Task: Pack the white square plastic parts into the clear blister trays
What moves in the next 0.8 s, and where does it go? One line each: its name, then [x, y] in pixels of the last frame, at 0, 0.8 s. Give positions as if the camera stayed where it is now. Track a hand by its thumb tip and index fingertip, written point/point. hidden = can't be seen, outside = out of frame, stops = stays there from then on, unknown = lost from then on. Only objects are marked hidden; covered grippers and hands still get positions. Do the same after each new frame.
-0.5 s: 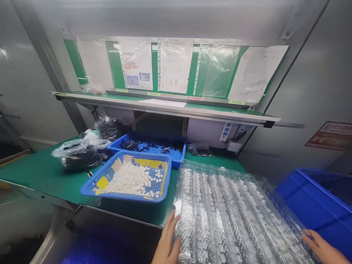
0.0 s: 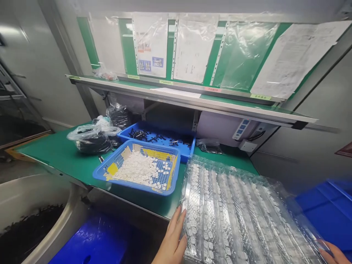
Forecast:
left hand: [184, 237]/[186, 212] [186, 215]/[185, 202]
right hand: [316, 243]/[312, 227] [186, 176]/[188, 167]

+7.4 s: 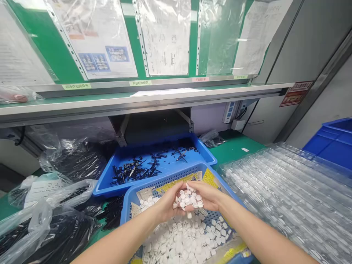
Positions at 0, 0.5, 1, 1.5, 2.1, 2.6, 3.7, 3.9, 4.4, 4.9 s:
handful of white square plastic parts: [188, 199] [192, 194] [189, 193] [191, 197] [189, 192] [185, 187] [185, 190] [184, 189] [183, 199] [189, 190]
left hand: [184, 180]/[190, 190] [192, 190]/[186, 191] [187, 187]/[186, 183] [183, 188]/[186, 186] [179, 180]/[178, 182] [182, 181]/[180, 185] [185, 183]/[184, 185] [183, 181]/[181, 185] [187, 188]/[185, 193] [186, 186]/[185, 184]
right hand: [185, 182]/[180, 188] [193, 171]/[181, 179] [190, 183]/[180, 178] [186, 190]/[178, 185] [187, 187]/[183, 181] [188, 185]/[185, 180] [184, 190]/[182, 185] [186, 190]/[184, 184] [180, 197]/[183, 198] [185, 183]/[188, 185]

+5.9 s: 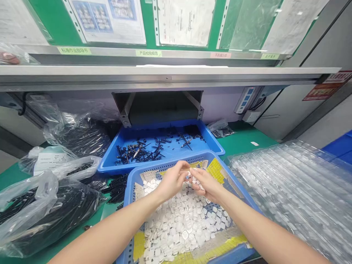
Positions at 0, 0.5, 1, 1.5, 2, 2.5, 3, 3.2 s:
handful of white square plastic parts: [194, 180] [206, 173] [192, 179] [187, 177] [186, 178] [240, 184] [314, 193] [308, 193]
left hand: [187, 170]/[191, 168] [179, 191]/[179, 191] [183, 170]/[178, 174] [177, 157]/[184, 170] [182, 156]/[191, 168] [171, 202]/[167, 204] [157, 223]/[154, 230] [157, 220]/[151, 228]
right hand: [190, 168]/[190, 173] [202, 159]/[202, 166] [186, 175]/[187, 177] [184, 179]/[185, 180] [183, 178]/[180, 175] unknown

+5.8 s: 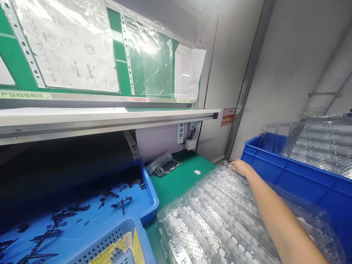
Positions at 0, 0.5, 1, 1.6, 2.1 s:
right hand: [230, 167]/[230, 166] [239, 168]/[236, 168] outside outside outside

